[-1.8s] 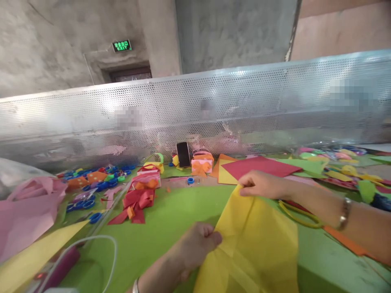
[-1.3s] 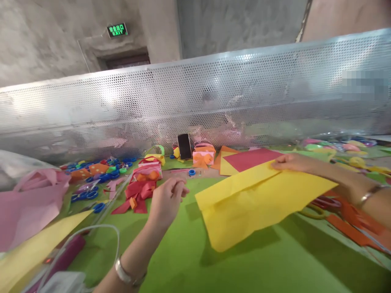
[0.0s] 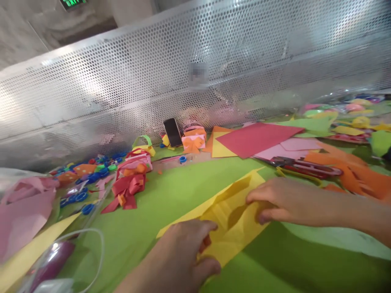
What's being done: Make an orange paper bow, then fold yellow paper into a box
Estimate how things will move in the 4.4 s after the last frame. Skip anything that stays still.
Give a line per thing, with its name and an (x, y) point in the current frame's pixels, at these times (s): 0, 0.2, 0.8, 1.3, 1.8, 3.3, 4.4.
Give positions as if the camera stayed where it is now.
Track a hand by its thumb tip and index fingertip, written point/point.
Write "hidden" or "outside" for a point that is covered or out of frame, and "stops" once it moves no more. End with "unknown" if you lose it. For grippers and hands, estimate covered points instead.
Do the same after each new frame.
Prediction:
creased yellow paper sheet: (226, 221) (222, 219) (225, 219) (231, 195) (264, 226) (233, 223) (231, 222)
left hand: (213, 258)/(221, 229) (214, 261)/(220, 234) (199, 278)/(184, 249) (172, 226)/(192, 214) (186, 214)/(200, 226) (205, 212)/(207, 198) (202, 201)/(201, 193)
right hand: (257, 214)/(255, 210) (237, 236)/(221, 195) (273, 195)/(253, 185) (264, 206)/(248, 183) (241, 202)/(233, 183) (244, 198)/(235, 190) (245, 189)/(240, 187)

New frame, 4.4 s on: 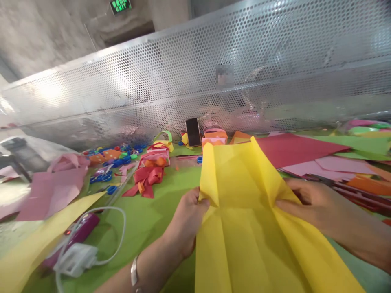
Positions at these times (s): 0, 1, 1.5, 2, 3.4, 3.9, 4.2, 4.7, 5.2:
creased yellow paper sheet: (250, 232) (255, 243) (260, 271) (269, 285) (275, 274) (285, 278) (290, 280) (274, 272) (268, 282)
left hand: (223, 203)/(220, 195) (224, 218)/(223, 207) (224, 251)/(232, 247) (223, 255)/(230, 252) (238, 250)/(248, 246) (234, 246)/(243, 247) (238, 233)/(229, 243) (235, 237)/(222, 245) (235, 245)/(234, 243)
right hand: (269, 201)/(263, 197) (268, 211)/(262, 199) (277, 240)/(268, 245) (286, 243)/(273, 247) (266, 235)/(254, 234) (264, 230)/(253, 223) (272, 225)/(266, 224) (265, 242)/(254, 239) (268, 251)/(253, 249)

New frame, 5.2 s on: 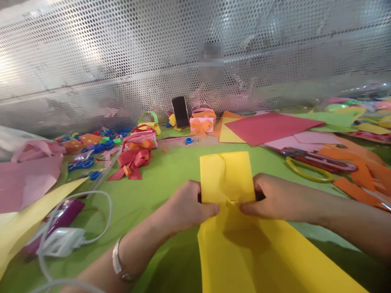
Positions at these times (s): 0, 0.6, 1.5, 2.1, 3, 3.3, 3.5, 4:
creased yellow paper sheet: (244, 236) (239, 224) (235, 220) (234, 222) (238, 226) (247, 232) (248, 233) (233, 221)
left hand: (218, 212)/(217, 210) (216, 203)/(215, 202) (219, 209)/(223, 207) (224, 214)/(226, 208) (228, 219)/(236, 196) (222, 217)/(215, 204) (227, 218)/(214, 206) (227, 214)/(232, 191)
right hand: (246, 213)/(233, 214) (240, 196)/(242, 201) (243, 208)/(236, 210) (233, 209)/(221, 207) (240, 213)/(216, 197) (237, 206)/(236, 205) (238, 206)/(238, 206) (234, 197)/(224, 187)

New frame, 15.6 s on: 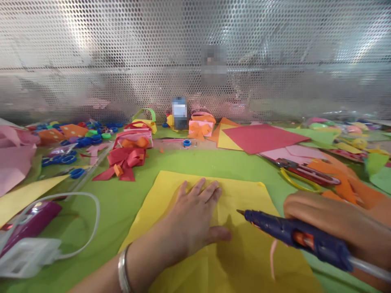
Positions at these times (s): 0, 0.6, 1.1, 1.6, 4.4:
creased yellow paper sheet: (217, 240) (217, 240) (217, 240) (220, 246) (226, 242)
blue hot glue gun: (296, 234) (298, 245) (273, 247) (311, 242) hidden
left hand: (234, 234)/(222, 189) (236, 235)/(222, 191) (236, 234)/(222, 191) (224, 225)/(220, 194) (242, 279)/(225, 202)
right hand: (290, 221)/(305, 237) (294, 235)/(302, 245) (283, 235)/(284, 248) (318, 238)/(313, 245) unknown

